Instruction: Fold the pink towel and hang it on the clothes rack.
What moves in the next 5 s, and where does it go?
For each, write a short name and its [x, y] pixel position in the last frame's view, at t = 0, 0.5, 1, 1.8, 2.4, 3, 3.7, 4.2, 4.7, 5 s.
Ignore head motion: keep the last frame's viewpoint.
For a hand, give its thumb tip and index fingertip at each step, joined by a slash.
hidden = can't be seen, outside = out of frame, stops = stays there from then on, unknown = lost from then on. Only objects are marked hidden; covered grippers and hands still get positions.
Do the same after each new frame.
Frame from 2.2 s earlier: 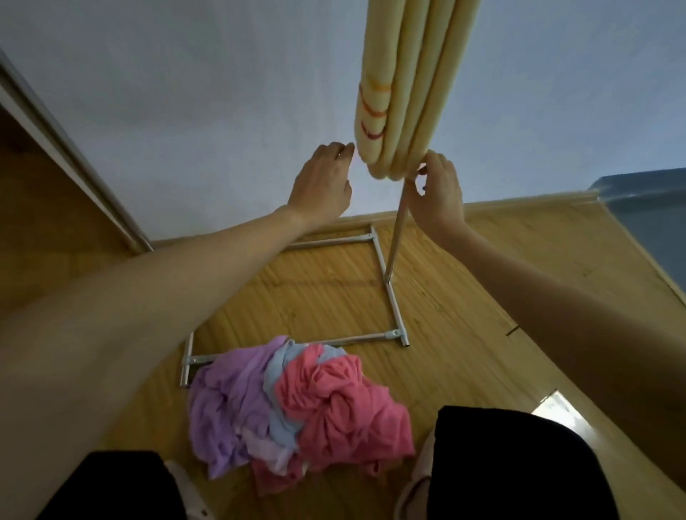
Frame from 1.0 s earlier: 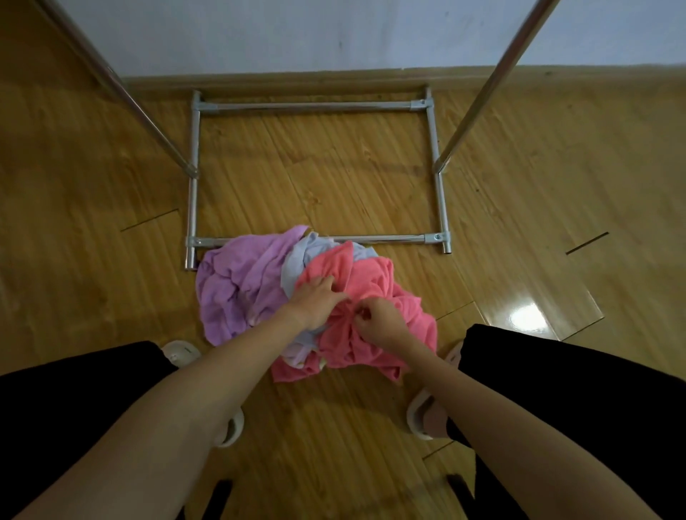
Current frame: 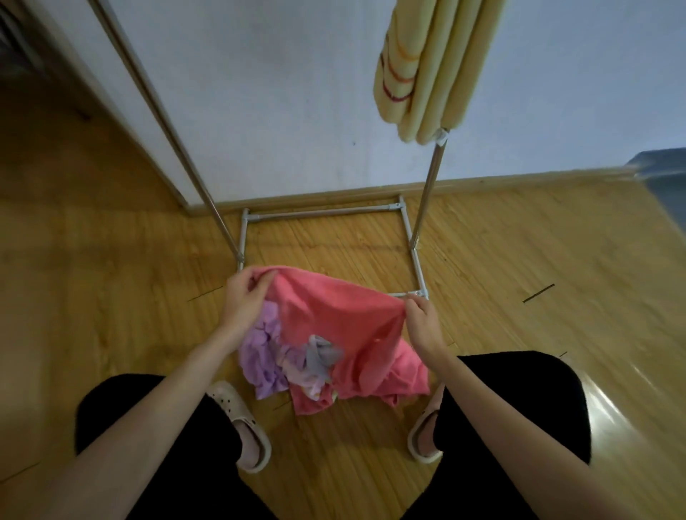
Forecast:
pink towel: [338, 316] [261, 398] outside [192, 455] outside hidden hidden hidden hidden hidden
left hand: [273, 271]/[278, 270] [310, 223]/[286, 247] [312, 216]/[303, 239] [227, 206]/[250, 220] [205, 183]/[229, 175] [115, 95]/[131, 105] [235, 181]/[302, 126] [232, 251]/[280, 259] [269, 167]/[280, 181] [283, 127]/[292, 148]
right hand: [406, 304]/[403, 321] [372, 276]/[358, 266] [319, 215]/[321, 210] [401, 228]/[406, 217] [294, 342]/[310, 333] [367, 147]/[365, 141] [387, 87]/[388, 48] [354, 124]/[354, 102] [347, 125]/[370, 98] [322, 126]/[353, 101]

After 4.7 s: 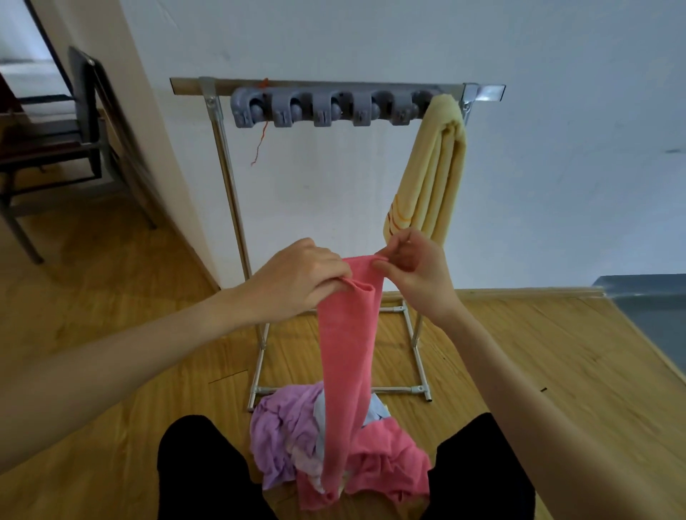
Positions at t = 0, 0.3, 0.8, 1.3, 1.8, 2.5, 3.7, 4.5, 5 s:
pink towel: [346, 359] [342, 358] [338, 358] [347, 344] [349, 339] [321, 356] [347, 279] [403, 103] [409, 146]
left hand: [351, 280]/[348, 285] [357, 267]/[354, 272] [362, 254]/[356, 258] [352, 265]/[337, 220] [351, 371]/[345, 358] [328, 341]/[322, 340] [337, 264]/[343, 248] [356, 116]/[382, 101] [381, 104]/[396, 87]
right hand: [376, 263]/[386, 253] [367, 265]/[380, 256] [369, 272]/[370, 248] [377, 248]/[386, 225] [366, 233]/[379, 218] [417, 338]/[421, 324] [419, 262]/[421, 264] [442, 128]/[428, 127] [421, 133]/[421, 104]

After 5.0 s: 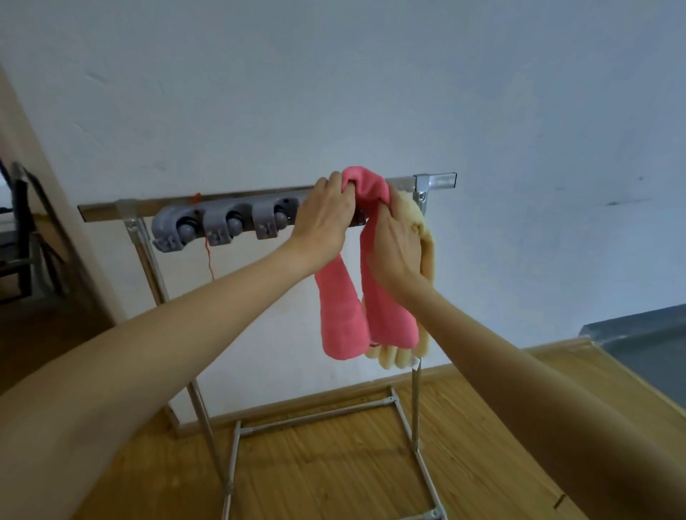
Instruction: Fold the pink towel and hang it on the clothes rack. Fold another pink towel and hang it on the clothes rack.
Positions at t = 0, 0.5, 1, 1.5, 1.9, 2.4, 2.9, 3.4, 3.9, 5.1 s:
pink towel: [370, 257] [359, 282] [359, 289] [354, 290] [350, 331] hidden hidden hidden [354, 292] [354, 292]
left hand: [329, 212]/[344, 192] [329, 259]/[351, 224] [348, 279]/[324, 241] [347, 328]/[337, 322] [339, 359]/[338, 349] outside outside outside outside [322, 447]/[329, 449]
right hand: [380, 237]/[375, 206] [371, 263]/[371, 232] [386, 281]/[379, 247] [373, 318]/[376, 317] [368, 348]/[374, 355] outside outside outside outside outside

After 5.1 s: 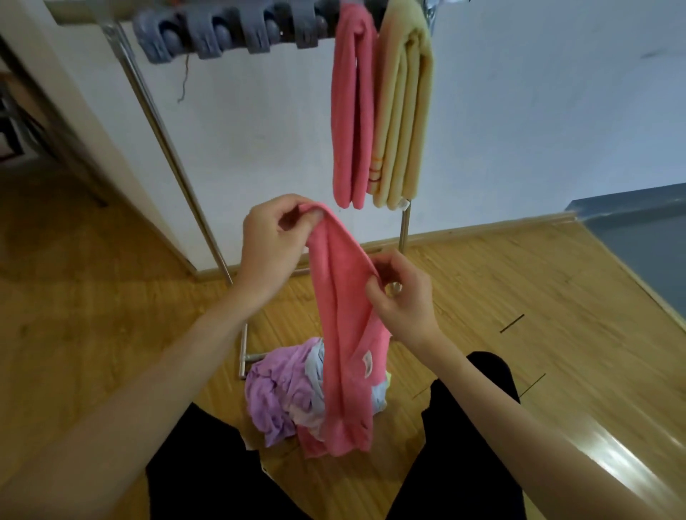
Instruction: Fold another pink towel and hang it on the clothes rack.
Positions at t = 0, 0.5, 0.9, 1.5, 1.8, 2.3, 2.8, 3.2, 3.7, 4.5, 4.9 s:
pink towel with white tag: [347, 327] [292, 340] [278, 340] [282, 358] [290, 350] [293, 341] [299, 341] [301, 324] [291, 312] [288, 311] [282, 329]
left hand: [317, 210]/[323, 213] [229, 212]/[234, 213] [218, 226]/[222, 225] [252, 294]/[286, 279] [280, 269]/[298, 274] [322, 265]/[320, 258] [319, 261]/[316, 255] [288, 314]/[281, 297] [239, 228]/[234, 221] [261, 239]/[284, 231] [257, 296]/[291, 291]
right hand: [370, 279]/[362, 268] [389, 304]/[378, 309] [390, 281]/[390, 289] [354, 267]/[342, 268] [333, 263]/[331, 254] [326, 258]/[321, 245] [324, 267]/[317, 244] [353, 243]/[348, 222] [367, 216]/[364, 199] [366, 197]/[373, 184] [362, 215]/[352, 211]

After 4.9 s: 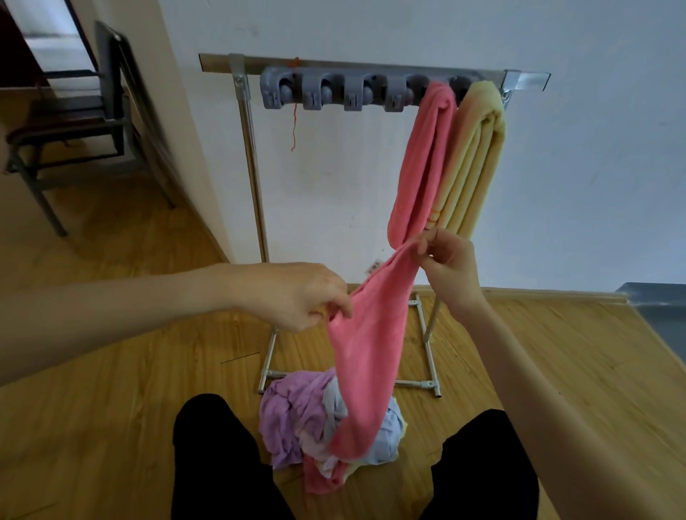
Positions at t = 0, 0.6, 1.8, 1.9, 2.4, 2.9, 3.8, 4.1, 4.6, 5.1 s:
pink towel with white tag: [371, 343] [373, 341] [364, 324] [361, 327] [370, 326] [366, 353] [394, 341] [391, 326] [413, 211] [452, 53]
left hand: [323, 314]/[350, 315] [387, 284]/[387, 281] [384, 262]/[367, 202] [358, 296]/[336, 237] [358, 370]/[357, 358] [380, 322]/[378, 325] [386, 324]/[379, 331] [363, 298]/[373, 304] [369, 201]/[390, 208] [398, 67]/[419, 46]
right hand: [423, 260]/[417, 256] [412, 258]/[397, 242] [398, 247]/[408, 213] [391, 248]/[403, 217] [416, 233]/[429, 210] [438, 359]/[440, 340] [436, 323]/[437, 332] [451, 332]/[423, 317] [469, 214]/[431, 214] [497, 79]/[479, 50]

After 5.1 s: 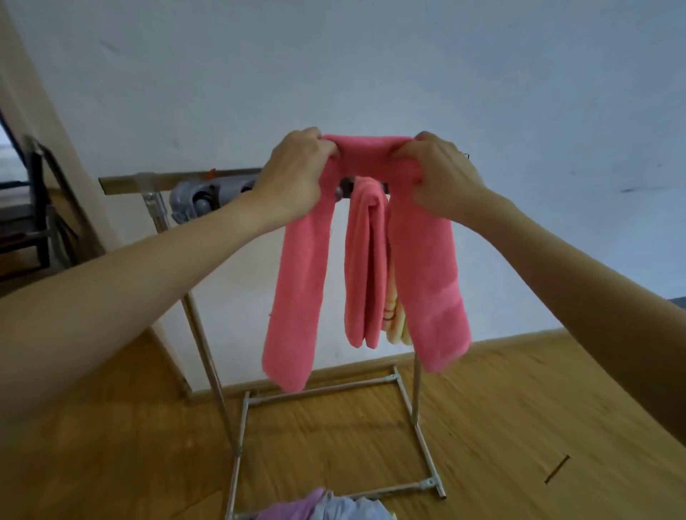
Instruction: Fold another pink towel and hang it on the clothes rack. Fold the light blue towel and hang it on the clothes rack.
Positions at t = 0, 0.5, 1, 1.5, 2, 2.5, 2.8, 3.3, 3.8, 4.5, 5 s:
pink towel: [366, 263] [366, 263] [366, 263] [366, 263] [366, 263] [366, 263] [366, 263] [345, 265] [364, 261] [372, 320] hidden
pink towel with white tag: [368, 159] [347, 255] [334, 270] [351, 253] [346, 247] [350, 246] [402, 248] [374, 254] [378, 238] [345, 326] hidden
left hand: [314, 179]/[332, 154] [340, 204]/[355, 190] [339, 222]/[364, 196] [356, 280]/[343, 262] [341, 288]/[336, 285] [355, 302]/[344, 290] [390, 299]/[356, 284] [325, 288]/[313, 280] [353, 309]/[340, 293] outside/[300, 507] outside
right hand: [419, 178]/[395, 152] [388, 210]/[378, 185] [393, 252]/[384, 219] [389, 264]/[403, 219] [400, 279]/[406, 284] [406, 281]/[407, 277] [417, 286]/[413, 280] [383, 289]/[380, 264] [381, 293]/[377, 289] outside/[376, 504] outside

